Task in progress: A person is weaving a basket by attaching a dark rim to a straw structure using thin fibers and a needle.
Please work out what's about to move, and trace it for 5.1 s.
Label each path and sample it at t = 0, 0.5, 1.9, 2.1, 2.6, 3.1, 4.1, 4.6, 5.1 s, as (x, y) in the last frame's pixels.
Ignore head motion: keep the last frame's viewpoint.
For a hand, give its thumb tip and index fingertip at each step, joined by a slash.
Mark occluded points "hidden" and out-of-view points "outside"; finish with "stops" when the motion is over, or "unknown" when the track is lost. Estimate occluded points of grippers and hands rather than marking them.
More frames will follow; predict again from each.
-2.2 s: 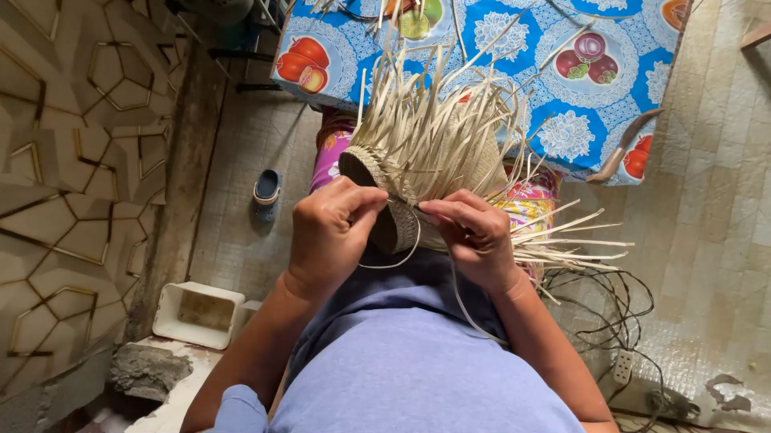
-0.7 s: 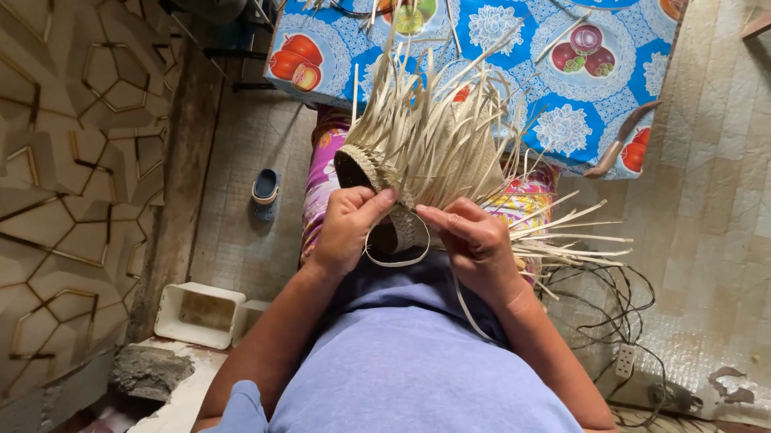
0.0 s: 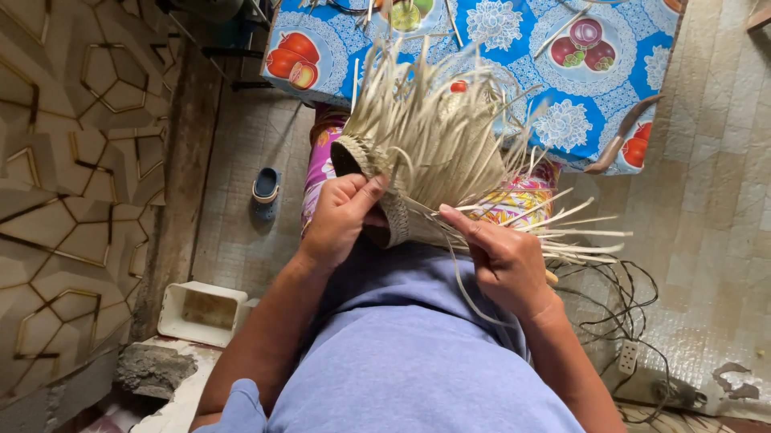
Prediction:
woven straw basket with dark base: (417, 162) (414, 162) (414, 157) (431, 167) (431, 171) (432, 168) (438, 167) (435, 162) (424, 156)
wooden-handled weaving needle: (488, 241) (478, 237) hidden hidden (492, 232) (480, 239) (477, 262) hidden hidden
left hand: (391, 175)/(386, 203) (374, 171)/(359, 187) (358, 175)/(354, 183) (399, 207)/(392, 214) (413, 210)/(404, 218) (419, 211)/(404, 222) (427, 206)/(415, 213) (425, 218)/(412, 212) (419, 207)/(410, 208)
right hand: (471, 234)/(439, 205) (462, 232)/(433, 210) (489, 227)/(475, 224) (457, 220)/(464, 238) (434, 237)/(445, 233) (439, 240)/(450, 242) (449, 248)/(466, 255) (449, 199)/(442, 229) (420, 210)/(422, 210)

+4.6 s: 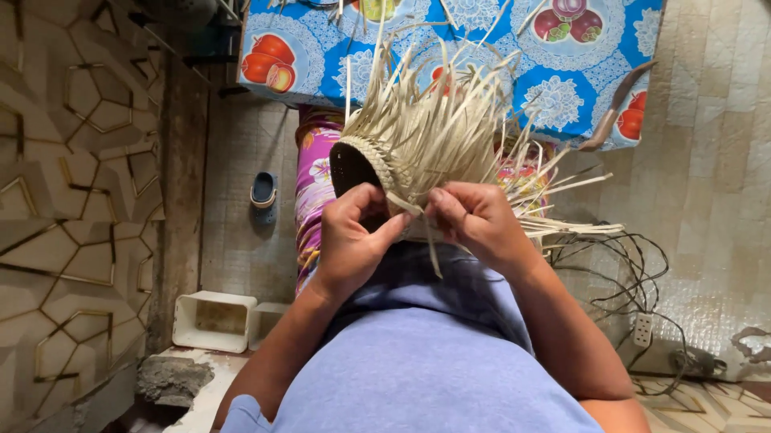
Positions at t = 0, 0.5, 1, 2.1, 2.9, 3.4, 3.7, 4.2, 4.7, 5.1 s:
woven straw basket with dark base: (416, 156) (403, 151) (403, 157) (402, 163) (385, 171) (387, 169) (397, 165) (401, 165) (406, 160) (396, 166)
wooden-handled weaving needle: hidden hidden hidden hidden (467, 244) (468, 243) (480, 250) (447, 238) (442, 235) (443, 227)
left hand: (411, 214)/(397, 210) (403, 205)/(394, 206) (388, 198)/(386, 204) (386, 203)/(380, 197) (359, 192)/(371, 196) (356, 193)/(371, 220) (368, 206)/(364, 236) (382, 204)/(386, 224) (388, 216)/(392, 215) (340, 200)/(332, 203)
right hand: (433, 193)/(429, 224) (405, 207)/(407, 207) (427, 236)/(440, 234) (512, 228)/(505, 187) (427, 231)/(395, 209) (428, 227)/(403, 213) (432, 231)/(410, 219) (415, 227)/(402, 228) (417, 222)/(400, 222) (403, 215)/(389, 213)

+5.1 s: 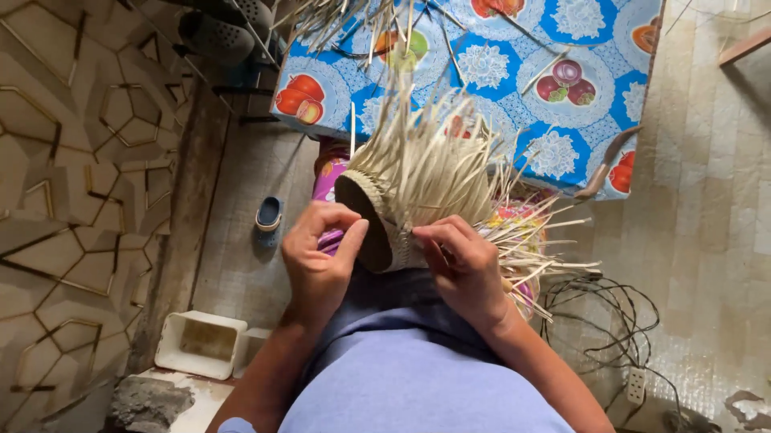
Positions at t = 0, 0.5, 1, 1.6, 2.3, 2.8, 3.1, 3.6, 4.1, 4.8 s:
woven straw basket with dark base: (419, 192) (421, 189) (422, 188) (434, 183) (424, 184) (407, 192) (405, 192) (410, 190) stops
wooden-handled weaving needle: (458, 250) (460, 249) (467, 251) (475, 254) (460, 252) (449, 250) (451, 250) (451, 247) (451, 251) (460, 259)
left hand: (366, 219)/(359, 220) (325, 299)/(325, 302) (367, 254)/(352, 284) (424, 236)/(406, 207) (387, 217)/(387, 225) (378, 223)/(380, 225) (383, 227)/(384, 231) (382, 220)/(386, 220) (387, 231)/(384, 225) (424, 229)/(415, 236)
right hand: (422, 237)/(410, 234) (427, 234)/(418, 231) (430, 225)/(440, 201) (424, 231)/(427, 229) (419, 241)/(419, 225) (417, 234)/(413, 229) (415, 233)/(409, 228) (416, 233)/(410, 228) (425, 238)/(406, 231) (433, 247)/(410, 237)

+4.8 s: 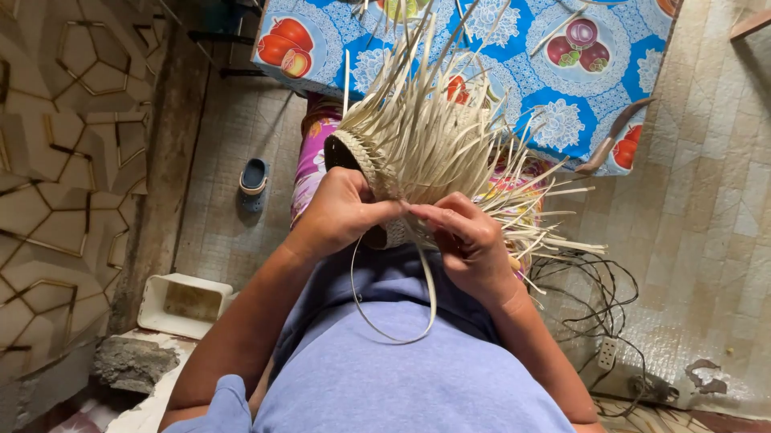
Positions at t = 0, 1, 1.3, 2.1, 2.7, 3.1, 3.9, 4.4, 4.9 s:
wooden-handled weaving needle: (460, 236) (496, 251) (505, 260) (577, 335) (602, 346) (484, 240) (479, 247) (485, 248) (467, 239)
left hand: (423, 202)/(412, 208) (353, 179)/(350, 179) (396, 207)/(388, 188) (399, 199)/(390, 204) (406, 200)/(400, 201) (382, 180)/(390, 207) (385, 198)/(388, 221) (392, 207)/(387, 227) (404, 196)/(404, 214)
right hand: (432, 221)/(408, 210) (486, 245)/(461, 217) (487, 254)/(465, 230) (567, 339)/(554, 302) (654, 322)/(679, 308) (450, 226)/(429, 211) (447, 233)/(421, 215) (452, 234)/(426, 222) (429, 220)/(417, 217)

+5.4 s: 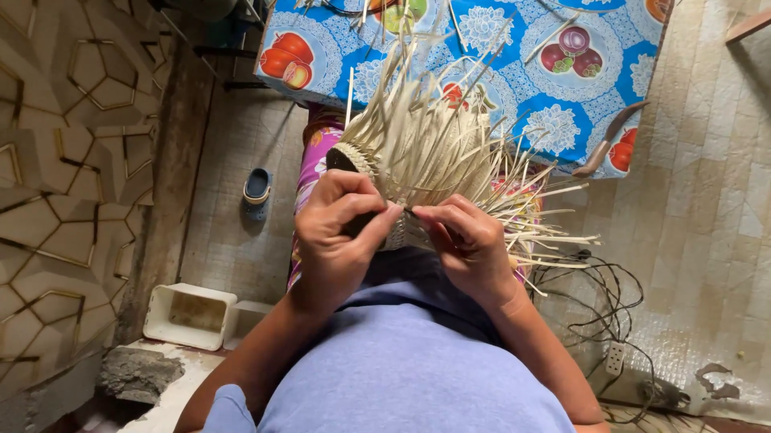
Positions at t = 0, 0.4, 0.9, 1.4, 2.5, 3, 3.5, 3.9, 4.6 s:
left hand: (397, 205)/(388, 212) (382, 250)/(374, 272) (399, 224)/(381, 212) (376, 193)/(380, 197) (376, 201)/(382, 206) (390, 196)/(387, 204) (389, 202)/(384, 208) (395, 214)/(389, 215) (407, 233)/(406, 217)
right hand: (426, 217)/(412, 216) (429, 215)/(424, 198) (419, 223)/(415, 222) (423, 218)/(414, 215) (419, 220)/(412, 216) (423, 224)/(417, 219) (419, 225)/(415, 222) (425, 226)/(418, 221) (431, 225)/(420, 213)

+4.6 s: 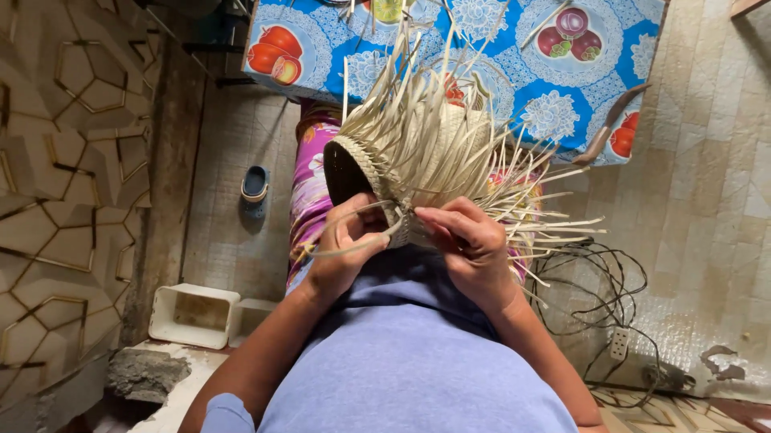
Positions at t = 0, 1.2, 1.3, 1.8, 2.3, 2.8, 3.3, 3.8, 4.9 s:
woven straw basket with dark base: (412, 166) (417, 149) (405, 158) (404, 163) (405, 168) (412, 163) (404, 169) (395, 172) (398, 174)
wooden-handled weaving needle: (458, 236) (462, 248) (463, 249) (507, 281) (545, 315) (509, 293) (461, 262) (444, 243) (444, 237)
left hand: (401, 233)/(400, 216) (399, 205)/(396, 214) (383, 196)/(381, 198) (383, 193)/(378, 203) (381, 195)/(369, 215) (398, 202)/(392, 201) (377, 177)/(372, 194) (372, 187)/(362, 214) (383, 194)/(384, 217)
right hand: (427, 223)/(414, 212) (447, 224)/(420, 196) (446, 247)/(418, 219) (486, 275)/(455, 245) (545, 326)/(510, 293) (532, 310)/(520, 285) (424, 259)/(402, 246) (421, 240)/(393, 220) (408, 227)/(396, 222)

